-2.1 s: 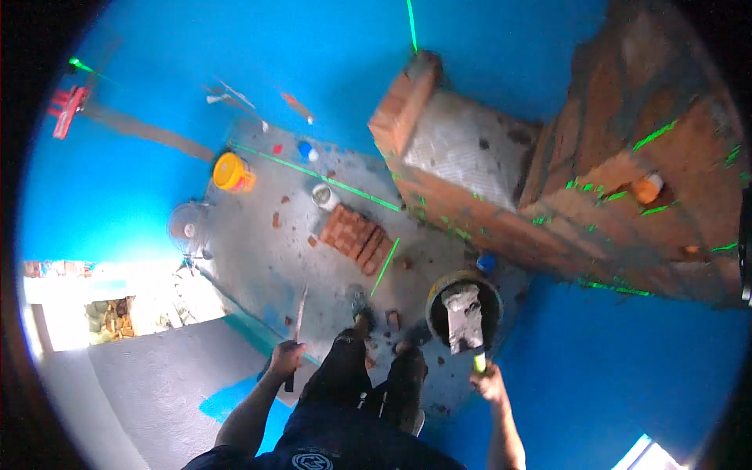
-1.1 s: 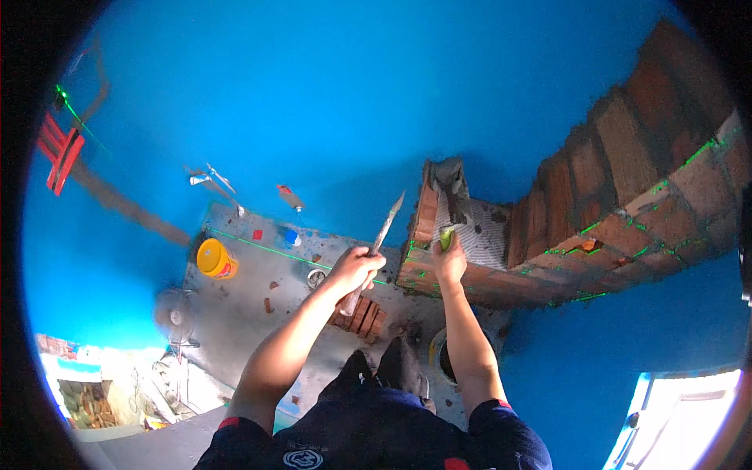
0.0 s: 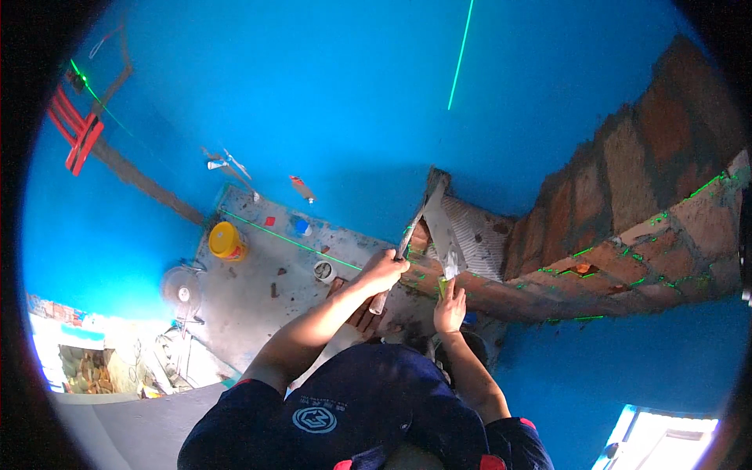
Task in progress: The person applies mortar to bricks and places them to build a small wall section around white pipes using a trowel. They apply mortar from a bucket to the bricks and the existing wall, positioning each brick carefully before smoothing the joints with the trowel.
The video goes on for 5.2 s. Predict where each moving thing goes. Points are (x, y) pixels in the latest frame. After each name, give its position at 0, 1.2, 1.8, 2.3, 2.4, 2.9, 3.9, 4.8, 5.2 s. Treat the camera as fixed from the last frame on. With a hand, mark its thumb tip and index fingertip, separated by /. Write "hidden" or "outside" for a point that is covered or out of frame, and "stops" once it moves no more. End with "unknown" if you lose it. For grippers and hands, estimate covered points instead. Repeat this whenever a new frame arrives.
wide trowel with yellow-green handle: (448, 253) (452, 284) (408, 268) (426, 199) (433, 204) (430, 195) (465, 234) (478, 387) (459, 372)
long steel bricklaying trowel: (402, 249) (395, 253) (331, 291) (283, 327) (285, 329) (281, 333) (281, 347) (328, 365) (378, 359)
left hand: (408, 263)/(400, 264) (400, 282)/(396, 290) (338, 299)/(333, 308) (289, 329)/(286, 336) (287, 332)/(286, 338) (284, 338)/(284, 342) (287, 351)/(284, 359) (324, 364)/(331, 370) (382, 366)/(391, 367)
right hand: (444, 297)/(456, 277) (422, 320)/(442, 306) (388, 295)/(387, 303) (406, 211)/(403, 224) (401, 214)/(397, 225) (401, 206)/(395, 219) (463, 237)/(454, 243) (479, 385)/(477, 392) (411, 377)/(403, 382)

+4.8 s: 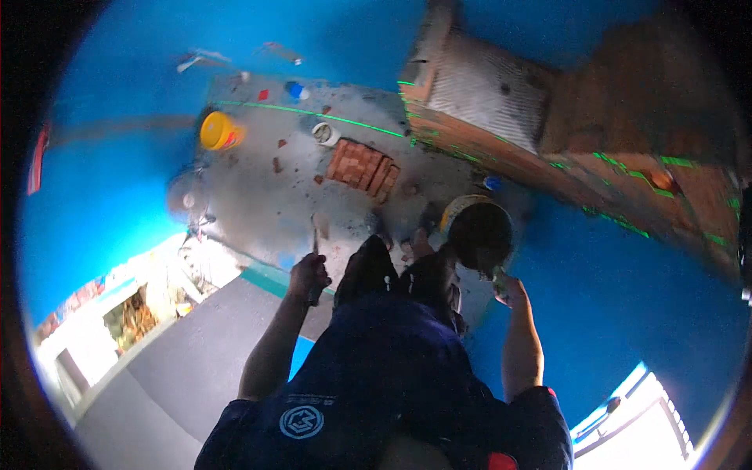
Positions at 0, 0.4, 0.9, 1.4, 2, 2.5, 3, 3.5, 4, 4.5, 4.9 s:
wide trowel with yellow-green handle: (491, 269) (469, 245) stops
long steel bricklaying trowel: (316, 256) (373, 240) (454, 252) (515, 252) (501, 246) (497, 259) (426, 226) (372, 213) (351, 196) (375, 236) (335, 247)
red clay brick: (389, 184) (389, 184) (389, 184) (384, 188) (378, 195) (360, 209) (327, 220) (297, 216) (283, 216) (254, 230) (263, 235)
left hand: (312, 257)/(319, 261) (378, 250)/(388, 250) (382, 220)/(368, 212) (383, 210)/(363, 202) (385, 204)/(380, 200) (358, 220)/(367, 208) (310, 231)/(336, 200) (278, 220)/(294, 182) (264, 232)/(284, 187) (236, 249)/(248, 208) (251, 243)/(249, 221)
right hand: (491, 270)/(488, 278) (411, 262)/(403, 267) (448, 272)/(447, 283) (512, 264)/(511, 256) (505, 253)/(512, 260) (499, 276)/(500, 294) (430, 257)/(435, 268) (407, 256)/(421, 252) (358, 249)/(374, 249) (389, 283)/(407, 280) (357, 284)/(374, 282)

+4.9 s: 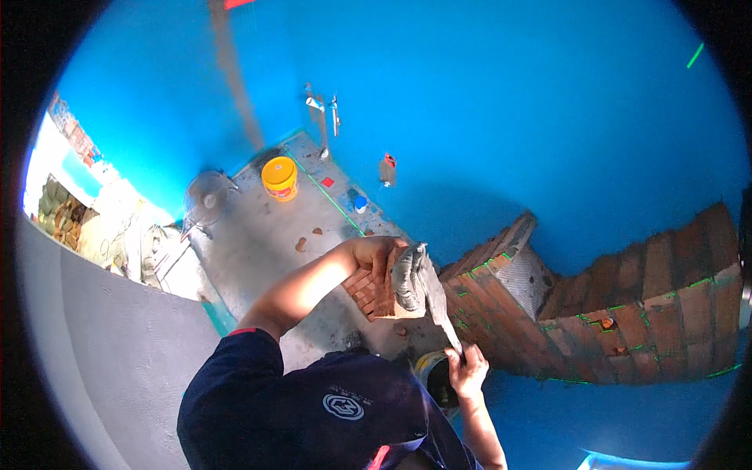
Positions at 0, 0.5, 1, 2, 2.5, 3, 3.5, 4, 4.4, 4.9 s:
long steel bricklaying trowel: (445, 320) (468, 306) (450, 316) (398, 394) (440, 376) (462, 367) (493, 381) (495, 380) (494, 373) (494, 359)
red clay brick: (398, 283) (415, 248) (433, 252) (396, 270) (428, 281) (505, 217) (512, 218) (515, 223) stops
left hand: (376, 283)/(406, 266) (391, 261)/(403, 234) (418, 256)/(422, 240) (372, 270)/(378, 253) (416, 277)/(415, 262) (526, 218)/(519, 190) (530, 218)/(529, 187) (532, 223)/(529, 193) stops
right hand: (449, 349)/(460, 352) (454, 349)/(458, 362) (448, 365)/(450, 368) (384, 399)/(384, 403) (423, 395)/(421, 404) (446, 397)/(446, 401) (477, 408)/(475, 411) (482, 406)/(481, 411) (482, 400)/(482, 404) (491, 392)/(491, 394)

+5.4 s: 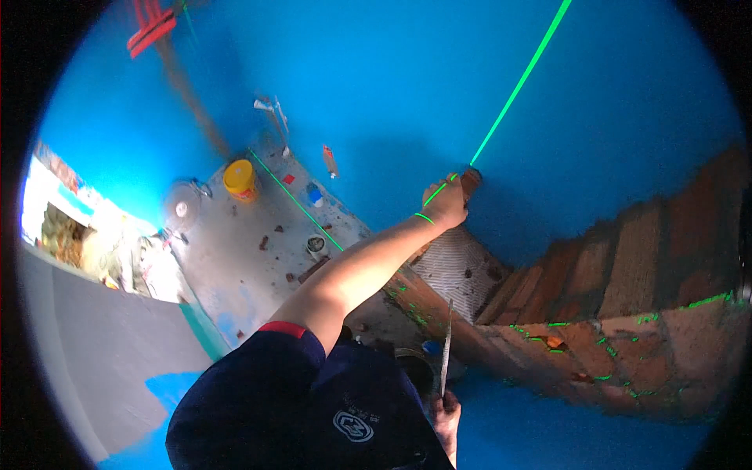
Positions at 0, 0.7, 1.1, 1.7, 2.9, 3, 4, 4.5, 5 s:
long steel bricklaying trowel: (445, 357) (473, 304) (476, 286) (475, 330) (425, 313) (436, 298) (437, 299) (430, 299) (434, 314)
red clay brick: (459, 193) (447, 210) (450, 211) (454, 202) (447, 209) stops
left hand: (464, 212)/(452, 181) (451, 233)/(432, 213) (454, 236)/(436, 216) (458, 232)/(444, 222) (451, 227)/(439, 208) (452, 226)/(441, 207) (449, 227)/(438, 208) (448, 225)/(437, 204) (443, 224)/(431, 203)
right hand: (436, 396)/(435, 401) (482, 315)/(464, 323) (484, 308)/(466, 317) (460, 374)/(462, 385) (454, 342)/(466, 339) (456, 338)/(469, 336) (459, 335)/(470, 333) (456, 334)/(467, 329) (453, 352)/(457, 352)

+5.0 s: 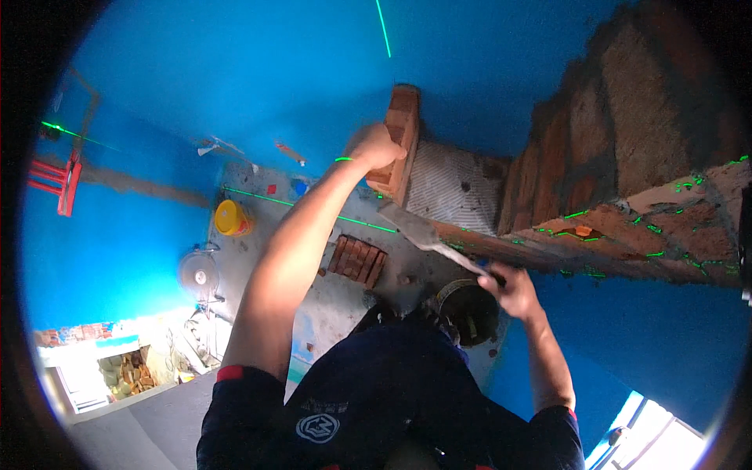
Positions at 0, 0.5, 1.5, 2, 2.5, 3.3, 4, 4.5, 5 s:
long steel bricklaying trowel: (444, 249) (428, 194) (432, 186) (437, 171) (434, 160) (456, 146) (472, 234) (348, 238) (362, 197)
left hand: (404, 155)/(382, 141) (399, 152)/(380, 142) (401, 154)/(382, 148) (405, 153)/(398, 142) (410, 147)/(409, 119) (339, 258)/(332, 254) (313, 287)/(307, 289) (322, 299)/(320, 305) (311, 304)/(313, 310)
right hand: (482, 281)/(487, 277) (429, 218)/(422, 238) (435, 204)/(423, 218) (442, 171)/(434, 182) (444, 172)/(432, 187) (465, 195)/(471, 210) (470, 295)/(477, 312) (351, 252)/(353, 263) (364, 203)/(362, 209)

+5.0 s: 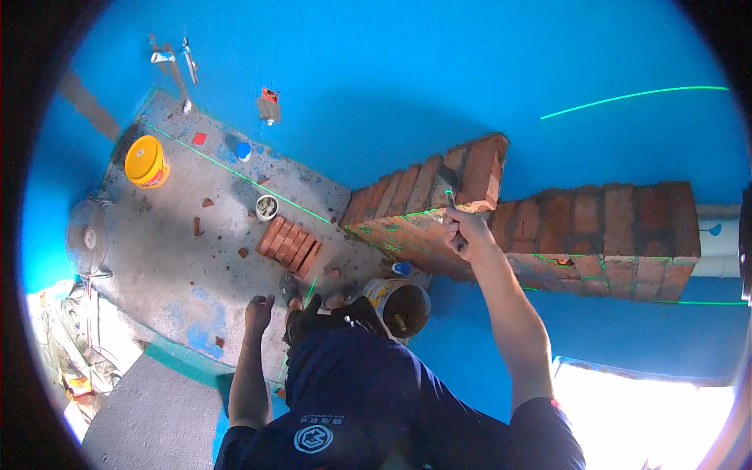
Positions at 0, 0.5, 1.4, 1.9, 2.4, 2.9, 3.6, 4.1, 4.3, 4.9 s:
long steel bricklaying trowel: (450, 204) (459, 188) (469, 171) (523, 198) (523, 243) (476, 228) (433, 298) (266, 293) (198, 320) (221, 323)
left hand: (272, 295)/(266, 302) (269, 293)/(265, 301) (265, 285)/(263, 297) (269, 281)/(263, 287) (432, 227)/(427, 196) (458, 209)/(443, 183) (406, 274)/(394, 274) (273, 297)/(263, 308) (200, 328)/(197, 332) (224, 335)/(221, 339)
right hand: (448, 210)/(449, 215) (449, 194)/(452, 203) (454, 178)/(452, 190) (504, 234)/(497, 246) (512, 279)/(498, 277) (475, 253)/(469, 266) (430, 320)/(419, 334) (386, 324)/(384, 326) (384, 317)/(382, 317) (380, 315)/(379, 315)

